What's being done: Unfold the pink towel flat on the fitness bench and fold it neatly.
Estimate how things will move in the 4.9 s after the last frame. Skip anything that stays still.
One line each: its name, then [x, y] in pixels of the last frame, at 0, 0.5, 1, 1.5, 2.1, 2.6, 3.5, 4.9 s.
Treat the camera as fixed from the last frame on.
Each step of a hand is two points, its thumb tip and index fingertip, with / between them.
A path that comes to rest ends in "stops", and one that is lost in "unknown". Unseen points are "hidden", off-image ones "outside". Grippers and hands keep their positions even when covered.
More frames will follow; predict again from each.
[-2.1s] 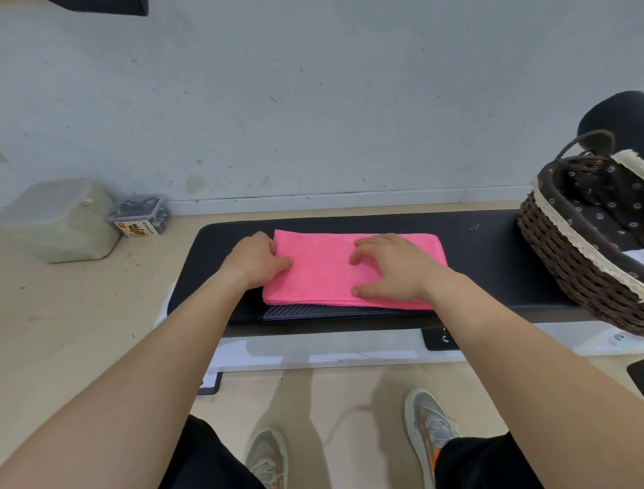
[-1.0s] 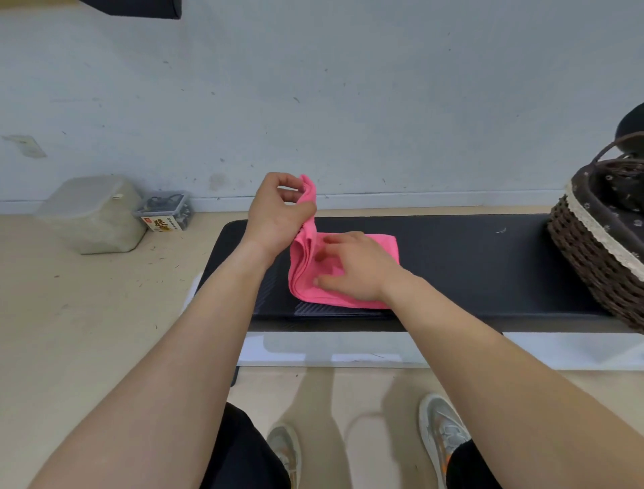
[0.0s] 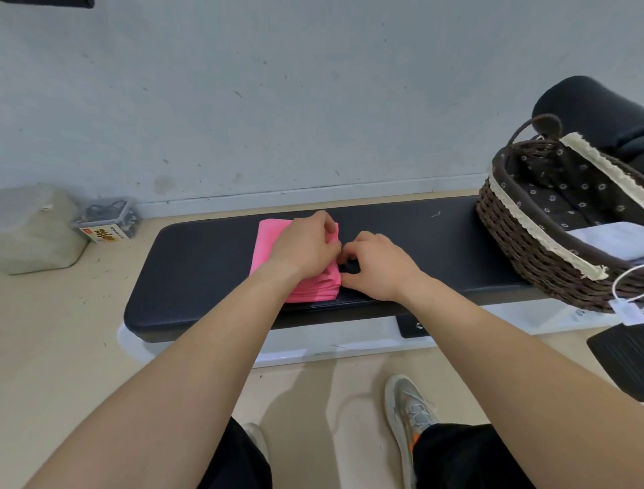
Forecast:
pink towel: [296, 261] [299, 264] [294, 265] [293, 258] [300, 279] [295, 267] [296, 285] [302, 293]
left hand: [332, 239]/[331, 229] [291, 243]/[291, 221] [286, 250]/[265, 220] [279, 247]/[272, 230] [266, 268]/[263, 254] [259, 253]/[261, 236] [275, 294]/[263, 294] [286, 250]/[279, 252]
right hand: [337, 271]/[340, 267] [310, 256]/[306, 225] [306, 264]/[307, 230] [295, 236]/[289, 205] [328, 264]/[323, 251] [332, 252]/[329, 241] [329, 262]/[336, 276] [302, 245]/[310, 240]

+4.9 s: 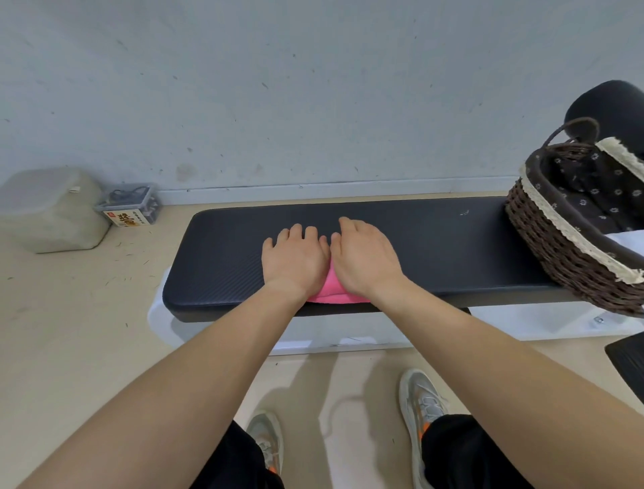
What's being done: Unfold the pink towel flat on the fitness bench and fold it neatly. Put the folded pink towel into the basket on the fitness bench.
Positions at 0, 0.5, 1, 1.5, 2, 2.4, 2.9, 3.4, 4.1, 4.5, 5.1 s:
pink towel: [332, 282] [329, 285] [343, 287] [548, 217] outside [611, 200] [594, 219] [595, 219] [610, 212] stops
left hand: [318, 240]/[309, 242] [323, 250]/[316, 254] [345, 276]/[323, 258] [521, 211]/[498, 182] outside/[597, 143] [598, 195]/[577, 187] [576, 214]/[576, 199] [570, 212]/[573, 218] [575, 157]/[563, 138] [449, 176]/[440, 146] [313, 147]/[305, 140]
right hand: [336, 235]/[342, 231] [339, 255]/[344, 257] [344, 285]/[370, 263] [564, 202]/[586, 191] outside outside [627, 199]/[615, 191] outside/[612, 215] outside [565, 170]/[553, 138] [383, 119]/[380, 112]

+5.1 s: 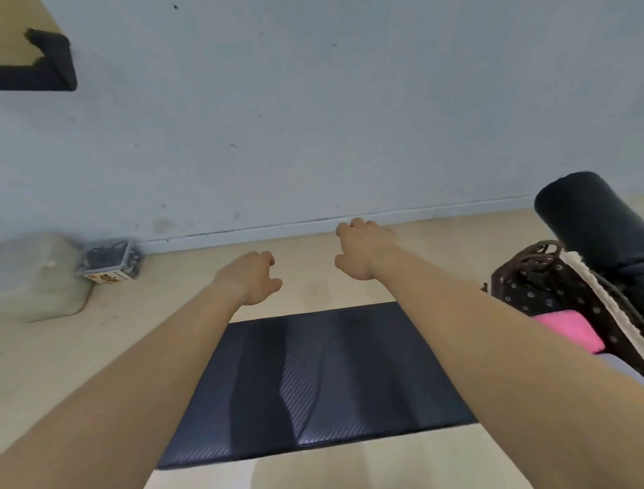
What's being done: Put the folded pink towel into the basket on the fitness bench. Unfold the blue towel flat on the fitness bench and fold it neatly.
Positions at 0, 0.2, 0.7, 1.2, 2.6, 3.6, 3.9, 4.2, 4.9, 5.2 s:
left hand: [278, 278]/[270, 258] [240, 244]/[231, 226] unknown
right hand: [345, 252]/[343, 232] [341, 206]/[342, 187] unknown

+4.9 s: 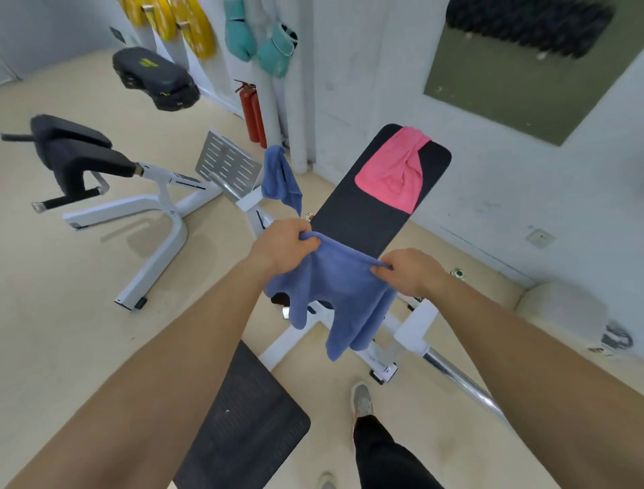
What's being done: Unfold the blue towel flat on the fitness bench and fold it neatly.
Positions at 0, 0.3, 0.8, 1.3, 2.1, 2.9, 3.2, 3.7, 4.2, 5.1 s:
blue towel: [335, 284] [388, 335] outside outside hidden outside outside outside outside outside
left hand: [311, 239]/[298, 245] [368, 282]/[365, 277] outside unknown
right hand: [376, 266]/[397, 278] [448, 321]/[479, 330] outside unknown

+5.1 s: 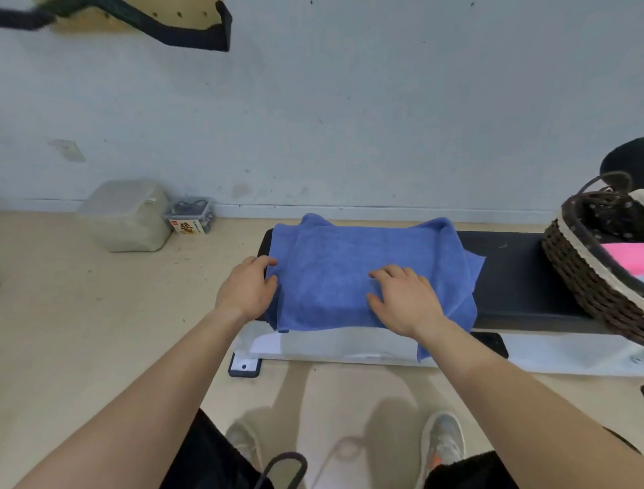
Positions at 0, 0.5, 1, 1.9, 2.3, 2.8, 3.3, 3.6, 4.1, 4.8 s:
blue towel: [367, 275] [375, 274] [369, 276] [376, 278] [366, 279] [362, 276] [400, 275] [400, 270] [393, 272] [403, 278]
left hand: [270, 274]/[271, 259] [268, 264]/[262, 265] [245, 269]/[251, 259] [279, 223]/[274, 215] [400, 222]/[400, 218] [467, 261]/[474, 265] [508, 211]/[508, 210] [519, 210]/[513, 209] [501, 246]/[495, 229] [409, 241]/[401, 224]
right hand: [371, 291]/[372, 271] [308, 277]/[312, 254] [306, 283]/[308, 258] [322, 271]/[319, 254] [443, 255]/[439, 240] [506, 280]/[502, 273] [498, 266]/[506, 274] [544, 274]/[554, 271] [501, 282]/[515, 263] [424, 258]/[430, 249]

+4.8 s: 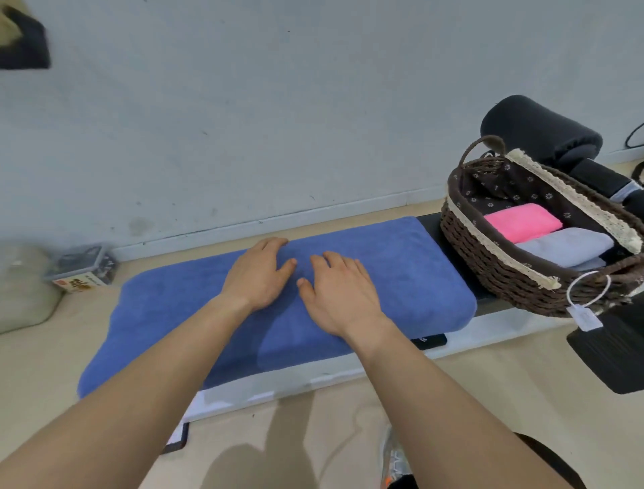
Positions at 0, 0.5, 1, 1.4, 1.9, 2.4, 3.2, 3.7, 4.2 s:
blue towel: [287, 308] [287, 308] [246, 317] [250, 315] [273, 305] [270, 303] [335, 279] [374, 291] [365, 290]
left hand: [291, 259]/[283, 239] [103, 348]/[87, 337] [107, 352]/[97, 351] [105, 330]/[117, 342] [139, 271]/[135, 285] [139, 239]/[127, 241] [311, 157]/[316, 156] [401, 197]/[403, 197] [407, 216]/[407, 211]
right hand: [303, 279]/[315, 263] [139, 360]/[152, 327] [124, 361]/[114, 355] [125, 359]/[125, 356] [122, 374]/[120, 372] [150, 339]/[150, 340] [415, 244]/[417, 256] [484, 291]/[479, 286] [438, 292]/[443, 276]

